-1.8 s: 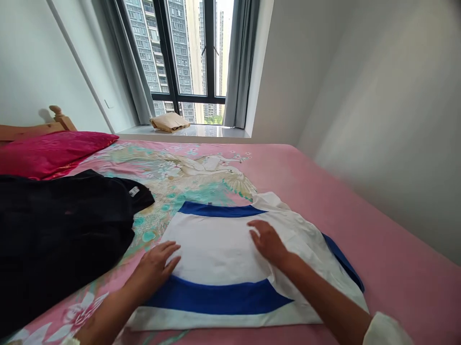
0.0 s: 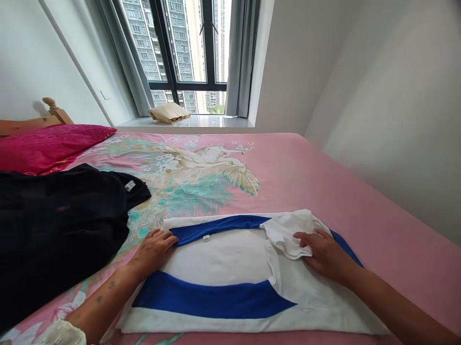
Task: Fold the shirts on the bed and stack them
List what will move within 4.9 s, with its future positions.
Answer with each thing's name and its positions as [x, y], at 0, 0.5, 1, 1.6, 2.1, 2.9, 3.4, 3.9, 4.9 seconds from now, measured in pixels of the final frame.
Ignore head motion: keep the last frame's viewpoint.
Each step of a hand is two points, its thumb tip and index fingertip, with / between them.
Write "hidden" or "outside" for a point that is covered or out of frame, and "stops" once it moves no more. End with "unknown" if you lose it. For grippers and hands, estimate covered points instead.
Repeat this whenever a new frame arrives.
white polo shirt with blue trim: [249, 273] [253, 275] [258, 274] [261, 272] [259, 271] [239, 268] [251, 269] [259, 268] [247, 258]
left hand: [172, 243]/[180, 243] [166, 249]/[174, 250] [150, 264]/[164, 259] [153, 273]/[158, 272] [165, 262]/[172, 260] [278, 277]/[282, 242] [303, 221]/[287, 204] [282, 209]/[282, 206] [284, 257]/[296, 259]
right hand: [305, 252]/[294, 243] [312, 255]/[304, 251] [316, 270]/[305, 263] [314, 272]/[305, 264] [314, 273]/[305, 265] [316, 251]/[307, 247] [318, 201]/[322, 207] [317, 185]/[319, 189] [309, 244]/[299, 235]

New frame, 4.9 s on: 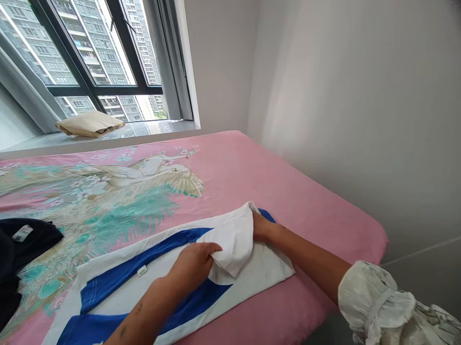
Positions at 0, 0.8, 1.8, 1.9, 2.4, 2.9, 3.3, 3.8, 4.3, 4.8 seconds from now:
white polo shirt with blue trim: [184, 271] [181, 277] [179, 281] [179, 279] [179, 279] [177, 289] [182, 288] [179, 292] [182, 289] [183, 289]
left hand: [209, 257]/[223, 254] [217, 278]/[228, 275] [233, 307]/[243, 287] [233, 306]/[243, 287] [233, 307]/[242, 288] [226, 309]/[231, 291] [123, 283]/[132, 268] [96, 292]/[112, 285] [99, 297]/[116, 286] [147, 263]/[155, 249]
right hand: [242, 233]/[235, 228] [249, 228]/[240, 220] [257, 211]/[253, 203] [254, 211]/[251, 202] [257, 208]/[250, 206] [224, 232]/[224, 221] [186, 260]/[195, 246] [197, 246]/[193, 248] [193, 253]/[185, 246] [192, 246]/[181, 244]

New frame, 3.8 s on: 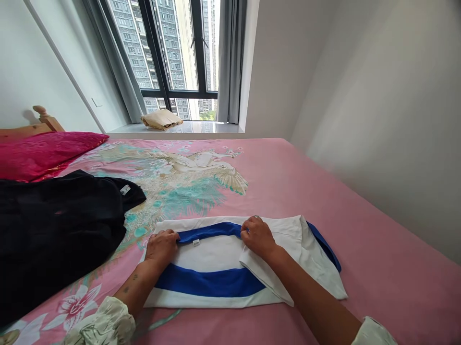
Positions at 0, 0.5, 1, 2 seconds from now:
left hand: [172, 240]/[179, 240] [173, 244]/[181, 241] [205, 232]/[209, 224] [121, 286]/[131, 270]
right hand: [247, 231]/[243, 232] [241, 237]/[234, 229] [239, 231]/[230, 226] [156, 268]/[161, 246]

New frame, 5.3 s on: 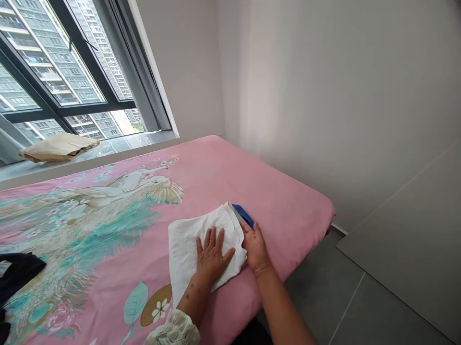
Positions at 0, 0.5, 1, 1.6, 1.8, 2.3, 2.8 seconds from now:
left hand: [231, 248]/[221, 229] [210, 290]/[219, 261] [212, 277]/[220, 261] [214, 279]/[221, 261] [213, 290]/[223, 270] [200, 294]/[222, 271] [203, 294]/[216, 270]
right hand: [260, 221]/[245, 215] [241, 260]/[233, 254] [233, 283]/[227, 277] [224, 279]/[220, 278] [227, 301]/[220, 297] [251, 271]/[249, 270] [251, 257]/[254, 268]

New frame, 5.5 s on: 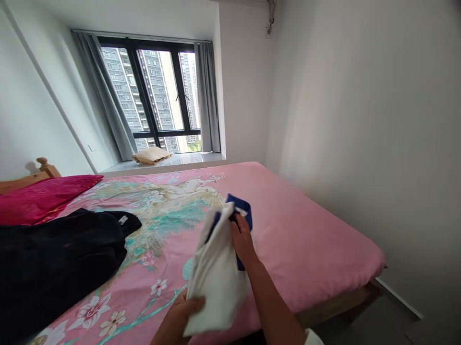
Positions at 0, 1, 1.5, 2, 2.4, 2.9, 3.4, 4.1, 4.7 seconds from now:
white polo shirt with blue trim: [218, 268] [210, 286] [212, 292] [213, 287] [213, 285] [213, 285] [214, 286] stops
left hand: [205, 301]/[210, 289] [183, 329]/[180, 318] [179, 271]/[179, 278] [182, 265]/[175, 276] [181, 265]/[178, 272] [182, 257]/[177, 266] unknown
right hand: [233, 225]/[230, 221] [245, 301]/[246, 306] unknown

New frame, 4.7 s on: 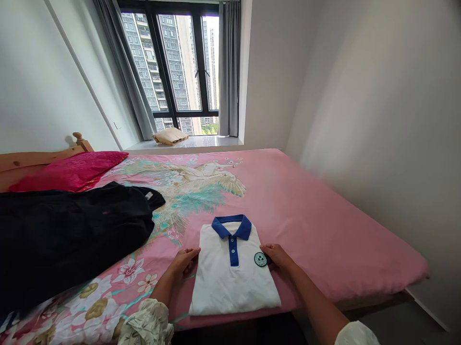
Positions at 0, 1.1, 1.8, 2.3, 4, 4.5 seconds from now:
left hand: [201, 248]/[194, 257] [202, 267]/[192, 274] [199, 279]/[189, 294] [198, 290]/[189, 302] [210, 235]/[204, 236] [215, 238]/[220, 239]
right hand: [259, 245]/[264, 253] [262, 259]/[265, 264] [269, 273]/[275, 285] [275, 285]/[277, 296] [256, 227]/[257, 231] [238, 236]/[238, 226]

